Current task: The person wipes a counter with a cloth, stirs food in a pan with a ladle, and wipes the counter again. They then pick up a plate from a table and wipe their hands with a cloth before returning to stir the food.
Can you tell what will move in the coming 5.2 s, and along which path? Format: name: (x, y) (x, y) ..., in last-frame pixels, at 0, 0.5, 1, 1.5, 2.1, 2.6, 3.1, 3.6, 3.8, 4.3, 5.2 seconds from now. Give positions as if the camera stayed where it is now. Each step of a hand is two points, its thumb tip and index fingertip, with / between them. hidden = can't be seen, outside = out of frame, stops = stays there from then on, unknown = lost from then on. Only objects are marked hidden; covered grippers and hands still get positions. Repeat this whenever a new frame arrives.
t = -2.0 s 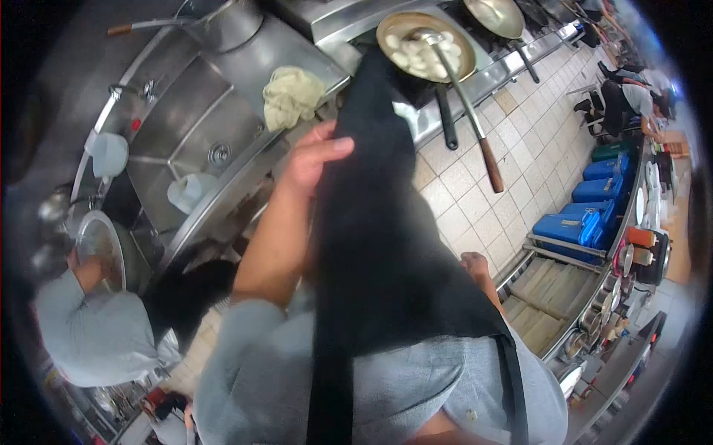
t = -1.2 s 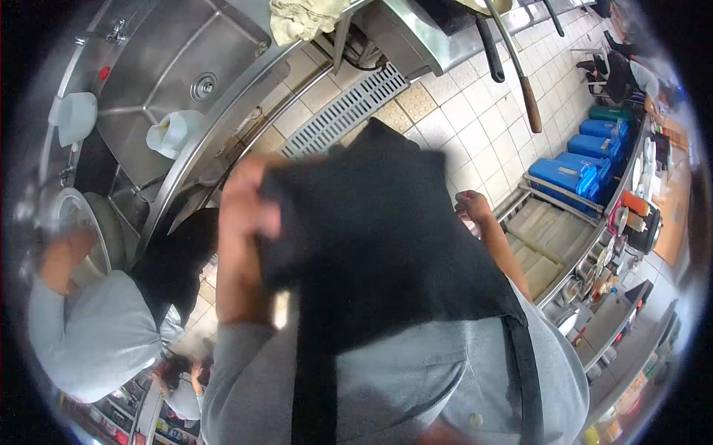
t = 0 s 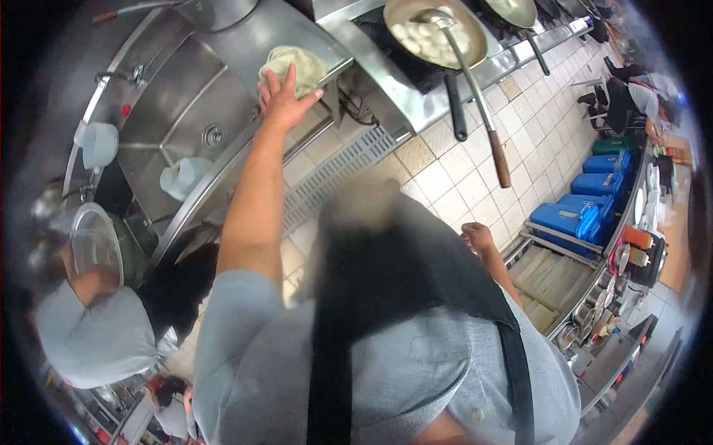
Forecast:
steel ladle with wooden handle: (471, 83) (471, 83) (487, 76) (486, 76) (496, 75) (494, 88) (485, 88) (503, 83) (507, 75) (487, 78) (503, 78)
right hand: (464, 225)/(462, 225) (508, 141)/(505, 133) (498, 138)/(501, 114) (500, 115)/(490, 106) (508, 130)/(499, 108) (510, 151)/(508, 124) (501, 144)/(497, 123) (516, 140)/(509, 117) (512, 133)/(514, 107) (490, 111)/(491, 93) (511, 128)/(509, 104)

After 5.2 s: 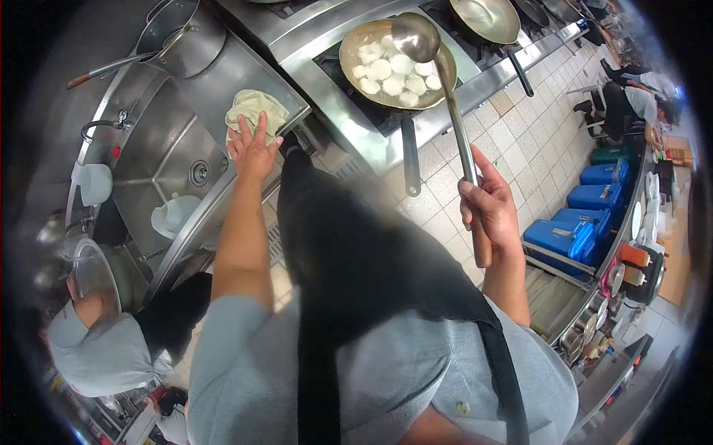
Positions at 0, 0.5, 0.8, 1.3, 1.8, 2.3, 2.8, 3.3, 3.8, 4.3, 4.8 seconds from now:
steel ladle with wooden handle: (458, 125) (449, 133) (436, 132) (453, 121) (454, 112) (432, 119) (449, 125) (457, 132) (444, 132) (464, 119) (446, 116)
right hand: (464, 183)/(469, 150) (451, 179)/(459, 152) (454, 173)/(446, 148) (459, 179)/(465, 145) (450, 164)/(463, 134) (456, 156)/(443, 134) (461, 191)/(463, 154) (456, 186)/(469, 154) (462, 185)/(457, 155) (464, 180)/(472, 145) (445, 161)/(454, 133)

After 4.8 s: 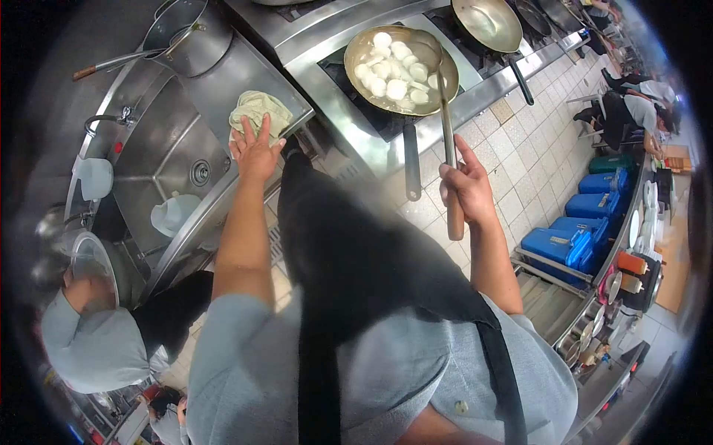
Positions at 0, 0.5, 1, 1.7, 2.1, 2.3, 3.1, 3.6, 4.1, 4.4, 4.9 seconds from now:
pale yellow cloth: (260, 113) (260, 113) (260, 113) (260, 113) (262, 121) (263, 117) (240, 79) (279, 62) (328, 85) (394, 172) (447, 78)
steel ladle with wooden handle: (447, 122) (438, 129) (453, 147) (437, 139) (458, 130) (460, 132) (432, 117) (455, 157) (466, 150) (508, 168) (548, 240)
right hand: (445, 167)/(455, 139) (458, 176)/(454, 148) (465, 219)/(468, 175) (451, 212)/(456, 174) (461, 221)/(472, 179) (464, 228)/(475, 186) (431, 213)/(447, 175) (434, 244)/(459, 212) (449, 241)/(471, 209) (492, 255)/(510, 224) (530, 286)/(542, 266)

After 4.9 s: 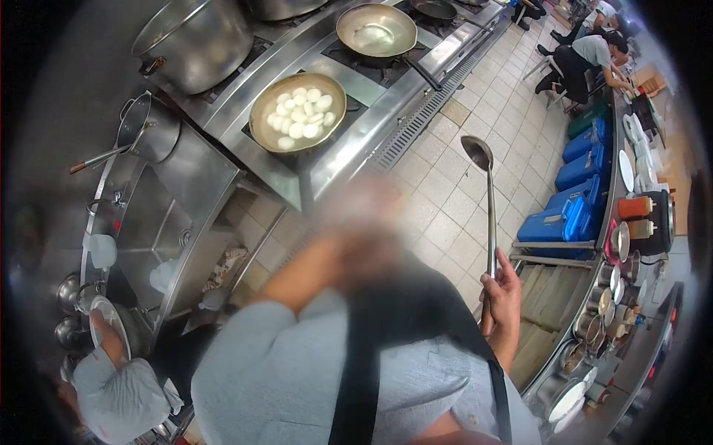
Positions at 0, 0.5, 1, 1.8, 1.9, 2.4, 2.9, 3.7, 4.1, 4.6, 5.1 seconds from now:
pale yellow cloth: (326, 110) (346, 44) (307, 80) (370, 111) (366, 122) (294, 197) (205, 186) (213, 181) stops
steel ladle with wooden handle: (491, 217) (517, 200) (549, 151) (522, 98) (519, 100) (509, 125) (500, 80) (375, 84) (352, 111) (353, 112) (362, 93)
left hand: (382, 201)/(394, 187) (346, 42)/(346, 35) (321, 74)/(317, 73) (389, 110)/(380, 95) (384, 120)/(378, 104) (308, 205)/(296, 190) (211, 186)/(188, 182) (402, 288)/(395, 284) (373, 279)/(364, 272) (336, 286)/(331, 276) (344, 285)/(336, 277)
right hand: (484, 274)/(496, 248) (515, 246)/(522, 228) (549, 188)/(556, 178) (541, 121)/(536, 111) (538, 121)/(532, 111) (522, 140)/(519, 134) (511, 107)/(511, 93) (421, 105)/(401, 87) (388, 126)/(371, 114) (402, 134)/(384, 120) (405, 130)/(390, 102)

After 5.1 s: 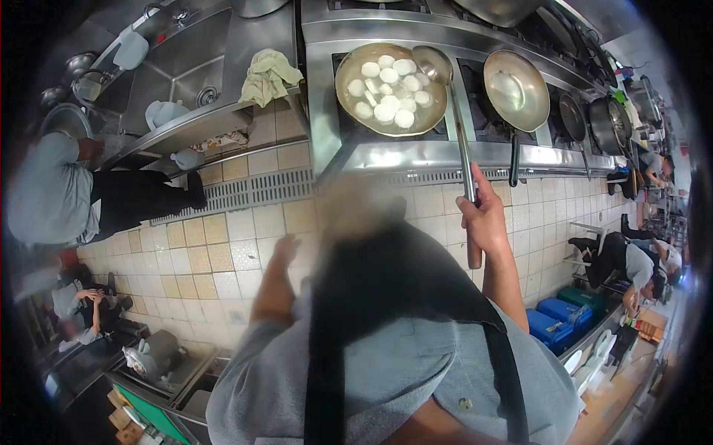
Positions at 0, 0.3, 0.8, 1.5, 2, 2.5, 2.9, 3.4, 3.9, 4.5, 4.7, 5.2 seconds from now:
steel ladle with wooden handle: (461, 136) (441, 150) (437, 158) (459, 139) (424, 147) (443, 152) (429, 154) (456, 139) (434, 150) (451, 128) (447, 132) (476, 142)
right hand: (461, 199)/(473, 165) (452, 197)/(452, 170) (460, 207)/(453, 179) (460, 202)/(470, 167) (443, 187)/(440, 162) (456, 211)/(457, 172) (447, 222)/(450, 181) (457, 200)/(467, 166) (459, 193)/(451, 170) (457, 209)/(466, 166) (457, 202)/(468, 164) (475, 178)/(479, 157)

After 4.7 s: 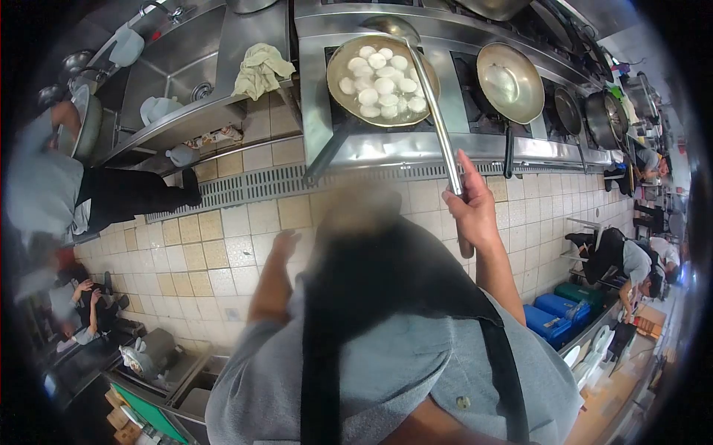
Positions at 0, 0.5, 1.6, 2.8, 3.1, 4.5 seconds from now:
steel ladle with wooden handle: (438, 120) (468, 131) (457, 122) (457, 122) (457, 122) hidden
left hand: (296, 235)/(293, 227) (296, 242)/(292, 236) (297, 253)/(304, 240) (397, 236)/(395, 228) (426, 228)/(429, 227) (533, 214)/(530, 211)
right hand: (449, 192)/(460, 153) (468, 168)/(472, 147) (442, 278)/(442, 270) (443, 347)/(444, 341) (455, 329)/(456, 323) (510, 319)/(510, 317)

